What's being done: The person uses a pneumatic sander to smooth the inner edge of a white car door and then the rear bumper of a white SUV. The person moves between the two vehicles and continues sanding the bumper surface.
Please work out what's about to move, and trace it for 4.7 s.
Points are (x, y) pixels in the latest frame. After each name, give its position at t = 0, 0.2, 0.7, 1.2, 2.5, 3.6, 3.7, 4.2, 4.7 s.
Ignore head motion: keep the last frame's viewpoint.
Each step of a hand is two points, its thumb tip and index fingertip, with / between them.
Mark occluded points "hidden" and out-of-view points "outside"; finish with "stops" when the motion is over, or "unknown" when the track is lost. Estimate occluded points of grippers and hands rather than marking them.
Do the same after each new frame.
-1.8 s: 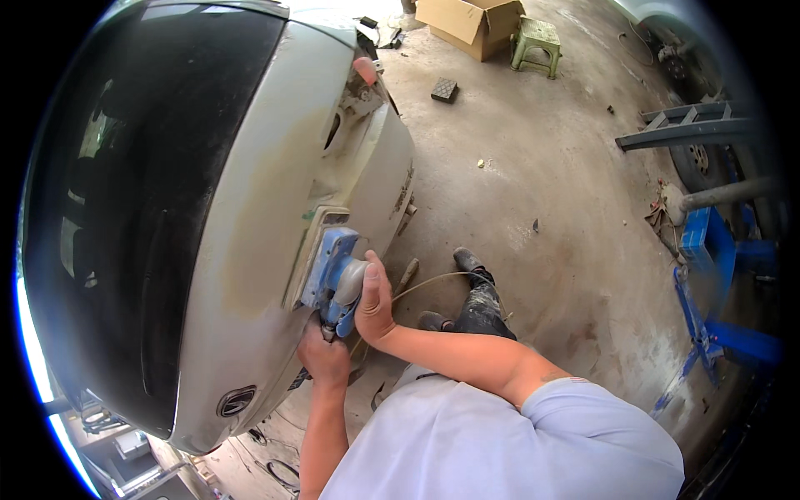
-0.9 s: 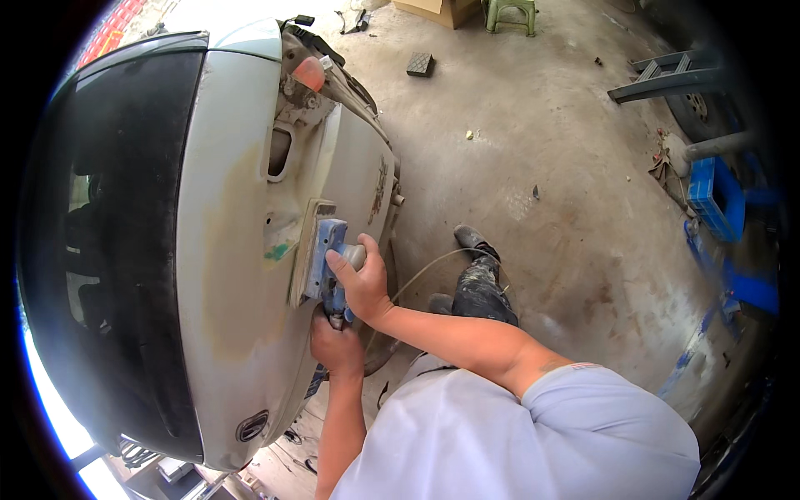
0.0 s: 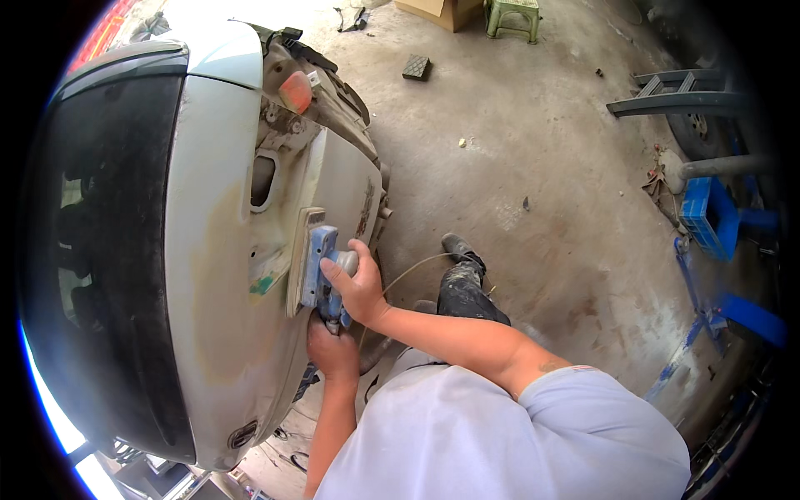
blue pneumatic sander: (320, 269) (321, 277) (318, 291) (322, 277) (333, 281) (317, 215) (312, 214) (296, 234) (297, 248)
left hand: (338, 319)/(321, 306) (340, 327)/(327, 315) (334, 341)/(316, 330) (334, 327)/(315, 311) (420, 296)/(356, 314) (330, 234)/(334, 239) (328, 231)/(333, 240) (315, 252)/(325, 265) (313, 268)/(322, 269)
right hand: (324, 264)/(349, 242) (324, 273)/(347, 252) (321, 286)/(345, 264) (324, 272)/(344, 249) (368, 323)/(353, 303) (404, 143)/(393, 149) (394, 151)/(386, 151) (379, 176)/(369, 169) (378, 186)/(368, 178)

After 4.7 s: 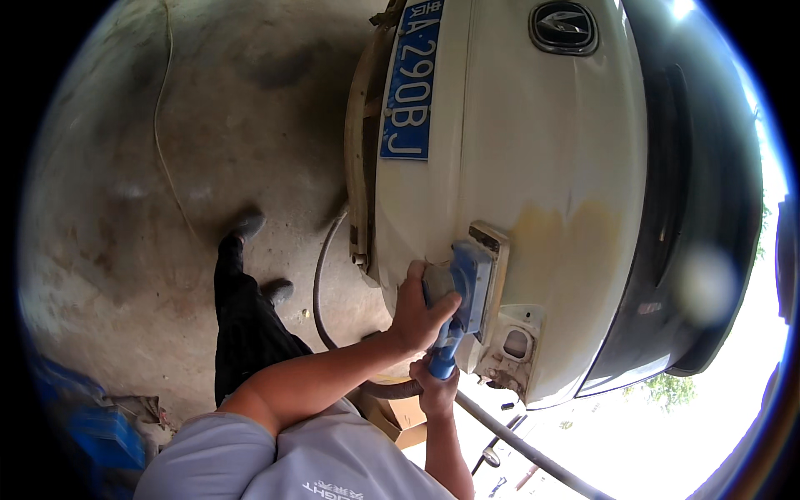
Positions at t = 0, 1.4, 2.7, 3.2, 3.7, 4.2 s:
blue pneumatic sander: (469, 289) (403, 278) (412, 303) (403, 307) (417, 291) (419, 288)
left hand: (458, 298)/(439, 275) (421, 307)/(389, 271) (424, 313)/(388, 295) (411, 315)/(378, 296) (438, 307)/(399, 286) (442, 303)/(404, 282)
right hand: (412, 364)/(423, 366) (377, 377)/(372, 361) (397, 405)/(398, 394) (388, 401)/(392, 396) (401, 392)/(397, 380) (408, 389)/(402, 378)

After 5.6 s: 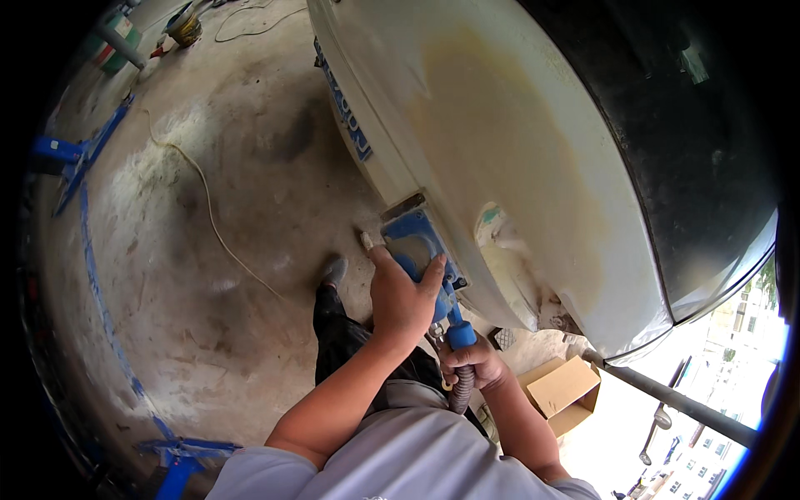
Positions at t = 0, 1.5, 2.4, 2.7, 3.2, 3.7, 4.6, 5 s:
blue pneumatic sander: (416, 250) (434, 286) (418, 278) (448, 296) (480, 241) (484, 239) (504, 274) (487, 278)
left hand: (440, 257)/(397, 253) (436, 293)/(411, 285) (415, 279)/(396, 275) (448, 309)/(421, 294) (468, 267)/(438, 239) (470, 269)/(439, 236) (477, 311)/(450, 265) (471, 297)/(444, 267)
right hand: (450, 360)/(445, 347) (443, 380)/(450, 371) (418, 367)/(427, 362) (445, 380)/(453, 375) (472, 344)/(483, 340) (479, 345)/(490, 342) (475, 337)/(484, 329) (475, 348)/(483, 338)

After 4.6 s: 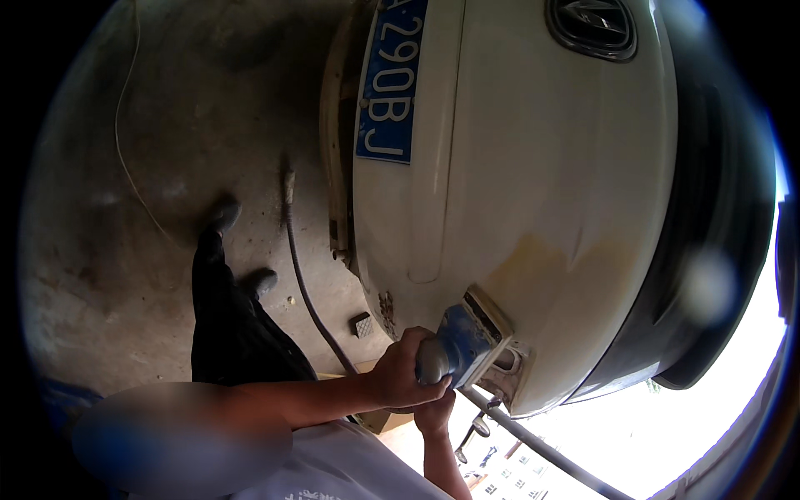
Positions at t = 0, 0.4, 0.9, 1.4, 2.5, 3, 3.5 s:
blue pneumatic sander: (462, 343) (443, 337) (445, 337) (449, 324) (443, 282) (459, 302) (451, 298)
left hand: (443, 376)/(431, 330) (439, 361)/(420, 325) (442, 358)/(422, 320) (443, 348)/(423, 310) (450, 314)/(423, 274) (460, 337)/(437, 289) (448, 319)/(430, 272)
right hand: (412, 378)/(417, 370) (407, 386)/(414, 377) (409, 386)/(415, 380) (412, 380)/(419, 370) (405, 351)/(412, 340) (413, 363)/(426, 344) (404, 350)/(414, 337)

